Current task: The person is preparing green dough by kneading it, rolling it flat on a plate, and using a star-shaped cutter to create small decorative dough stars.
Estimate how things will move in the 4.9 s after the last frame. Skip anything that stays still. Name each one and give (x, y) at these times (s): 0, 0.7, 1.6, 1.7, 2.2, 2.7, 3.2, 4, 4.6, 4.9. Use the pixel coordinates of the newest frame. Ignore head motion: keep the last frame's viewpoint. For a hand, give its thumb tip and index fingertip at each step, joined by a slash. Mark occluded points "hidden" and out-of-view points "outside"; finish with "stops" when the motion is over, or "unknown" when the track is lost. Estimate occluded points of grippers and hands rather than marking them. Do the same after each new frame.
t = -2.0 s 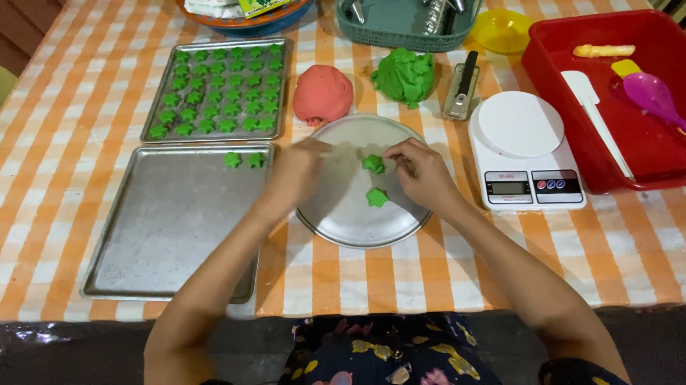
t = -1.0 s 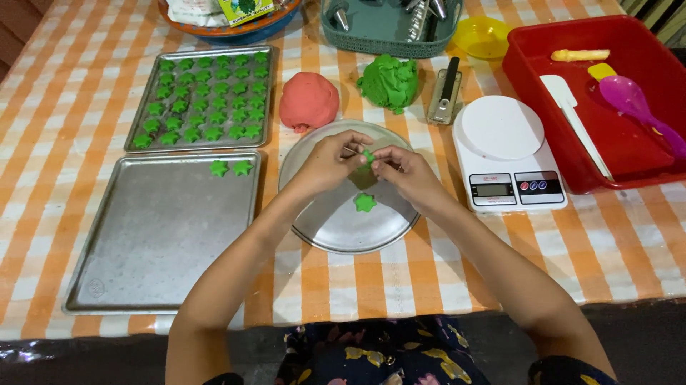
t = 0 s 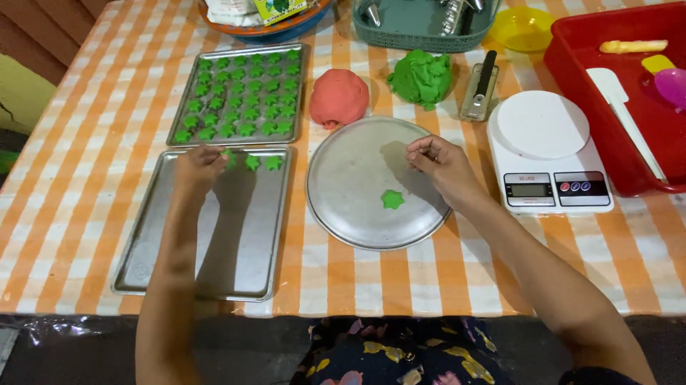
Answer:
green dough star: (392, 199) (392, 199) (394, 206) (393, 192) (259, 147) (204, 160) (212, 161) stops
left hand: (225, 157)/(221, 148) (234, 156)/(231, 147) (398, 205)/(401, 199) (390, 187)/(399, 179) (252, 146)/(252, 131) (198, 165)/(197, 156) (205, 165)/(204, 157) (200, 166)/(204, 161) (287, 142)/(283, 126) (405, 144)/(400, 123)
right hand: (411, 155)/(408, 149) (408, 157)/(405, 152) (410, 162)/(405, 155) (411, 163)/(404, 156) (408, 161)/(403, 156) (406, 160)/(401, 155) (406, 160)/(400, 155) (408, 161)/(402, 156) (400, 171)/(401, 166) (428, 132)/(426, 127)

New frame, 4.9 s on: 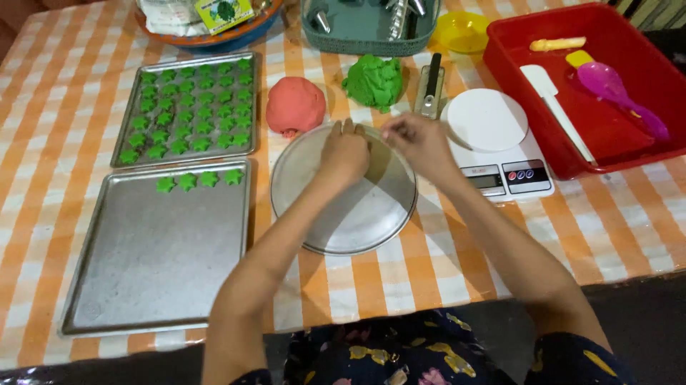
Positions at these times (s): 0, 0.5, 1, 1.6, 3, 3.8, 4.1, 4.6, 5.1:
large green dough lump: (374, 81) (374, 81) (367, 79) (368, 86) (382, 68) (379, 74) (384, 79) (380, 84) (380, 84)
white spatula: (556, 111) (556, 111) (556, 111) (556, 111) (566, 106) (566, 101) (564, 101) (563, 105) (559, 99)
left hand: (364, 148)/(357, 128) (359, 157)/(352, 144) (367, 153)/(356, 136) (368, 155)/(358, 145) (377, 72)/(378, 47) (381, 63)/(364, 44) (380, 56)/(372, 50) (331, 58)/(332, 66) (338, 99)/(342, 100)
right hand: (383, 136)/(381, 131) (385, 86)/(379, 86) (354, 91)/(359, 71) (354, 70)/(368, 70) (553, 109)/(562, 114) (574, 122)/(572, 112) (576, 119)/(574, 99) (576, 122)/(572, 108) (575, 114)/(567, 118)

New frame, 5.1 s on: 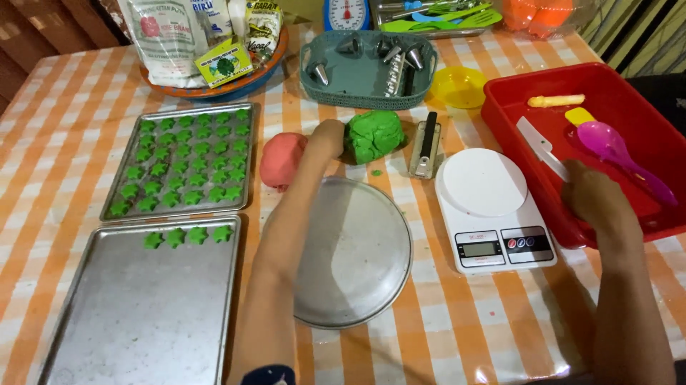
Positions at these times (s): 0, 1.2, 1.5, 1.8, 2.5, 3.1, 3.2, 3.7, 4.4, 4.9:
white spatula: (553, 163) (558, 162) (571, 156) (566, 157) (566, 150) (559, 152) (560, 150) (432, 163) (356, 160) (350, 150)
left hand: (333, 147)/(337, 148) (379, 167)/(368, 131) (358, 157)/(358, 122) (351, 144)/(357, 128) (402, 129)/(405, 129) (357, 94)/(362, 80) (355, 118)/(367, 105) (365, 145)/(352, 125) (346, 166)/(342, 133) (344, 164)/(344, 142)
right hand: (570, 178)/(562, 180) (575, 182)/(567, 166) (574, 182)/(564, 162) (570, 184)/(562, 164) (577, 180)/(565, 158) (566, 177)/(560, 158) (573, 178)/(559, 160) (450, 209)/(446, 165) (380, 177)/(380, 175) (376, 171)/(375, 165)

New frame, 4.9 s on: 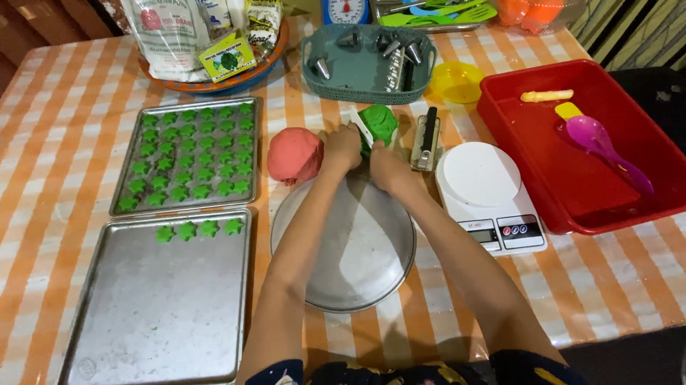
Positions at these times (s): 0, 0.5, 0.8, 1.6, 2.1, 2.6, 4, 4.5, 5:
large green dough lump: (375, 126) (373, 128) (371, 122) (370, 144) stops
white spatula: (371, 144) (384, 158) (368, 146) (494, 148) (583, 213) stops
smaller green dough piece: hidden hidden hidden (335, 141) (312, 171) (314, 168) hidden (475, 165) (499, 159)
left hand: (350, 156)/(348, 134) (350, 154)/(348, 138) (348, 155)/(349, 138) (333, 118)/(332, 126) (298, 133)/(313, 155) (298, 132)/(315, 143) (270, 168)/(258, 133) outside (366, 241)/(361, 266)
right hand: (381, 162)/(379, 156) (391, 169)/(392, 172) (378, 162)/(379, 152) (480, 152)/(475, 147) (527, 132)/(539, 118) (369, 155)/(359, 158) (471, 145)/(476, 153) (487, 145)/(486, 139) (481, 148)/(481, 143)

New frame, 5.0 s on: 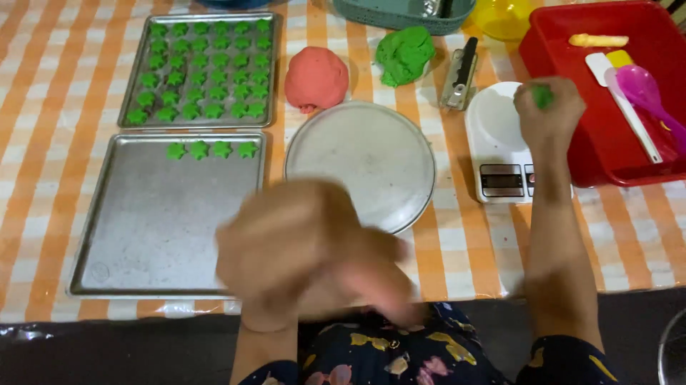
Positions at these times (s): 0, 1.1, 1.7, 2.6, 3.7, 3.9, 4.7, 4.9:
smaller green dough piece: (543, 97) (374, 135) (438, 92) (366, 129) (385, 144) (383, 155) (390, 129) (393, 152)
left hand: (422, 129)/(408, 162) (326, 64)/(342, 110) (429, 105)/(449, 44) (301, 43)/outside (356, 50)/(386, 82) (346, 71)/(362, 3) (354, 72)/(387, 114) (363, 56)/(401, 101)
right hand: (526, 84)/(527, 79) (412, 82)/(401, 7) (432, 86)/(423, 24) (340, 135)/(316, 84) (395, 62)/(379, 115) (382, 95)/(345, 97) (449, 55)/(397, 84) (456, 77)/(401, 131)

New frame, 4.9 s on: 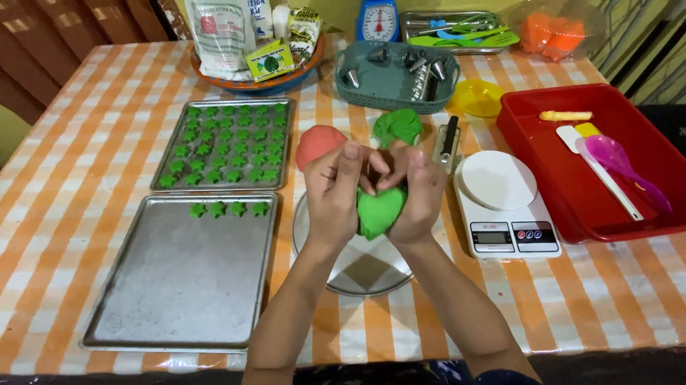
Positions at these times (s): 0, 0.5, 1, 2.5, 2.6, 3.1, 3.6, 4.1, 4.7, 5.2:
smaller green dough piece: (379, 210) (364, 206) (388, 195) (378, 206) (392, 194) (361, 174) (386, 209) (388, 210) (375, 189) (365, 211)
left hand: (352, 140)/(384, 171) (322, 162)/(335, 110) (384, 165)/(395, 151) (349, 157)/(366, 106) (387, 163)/(393, 118) (330, 135)/(346, 143) (370, 161)/(386, 95) (398, 159)/(410, 126) (335, 138)/(355, 148) (297, 156)/(358, 91)
right hand: (425, 153)/(387, 193) (365, 154)/(342, 180) (422, 136)/(386, 173) (407, 150)/(375, 197) (431, 148)/(387, 181) (426, 156)/(383, 160) (375, 154)/(375, 182) (414, 142)/(399, 182) (438, 151)/(385, 177) (379, 163)/(351, 189)

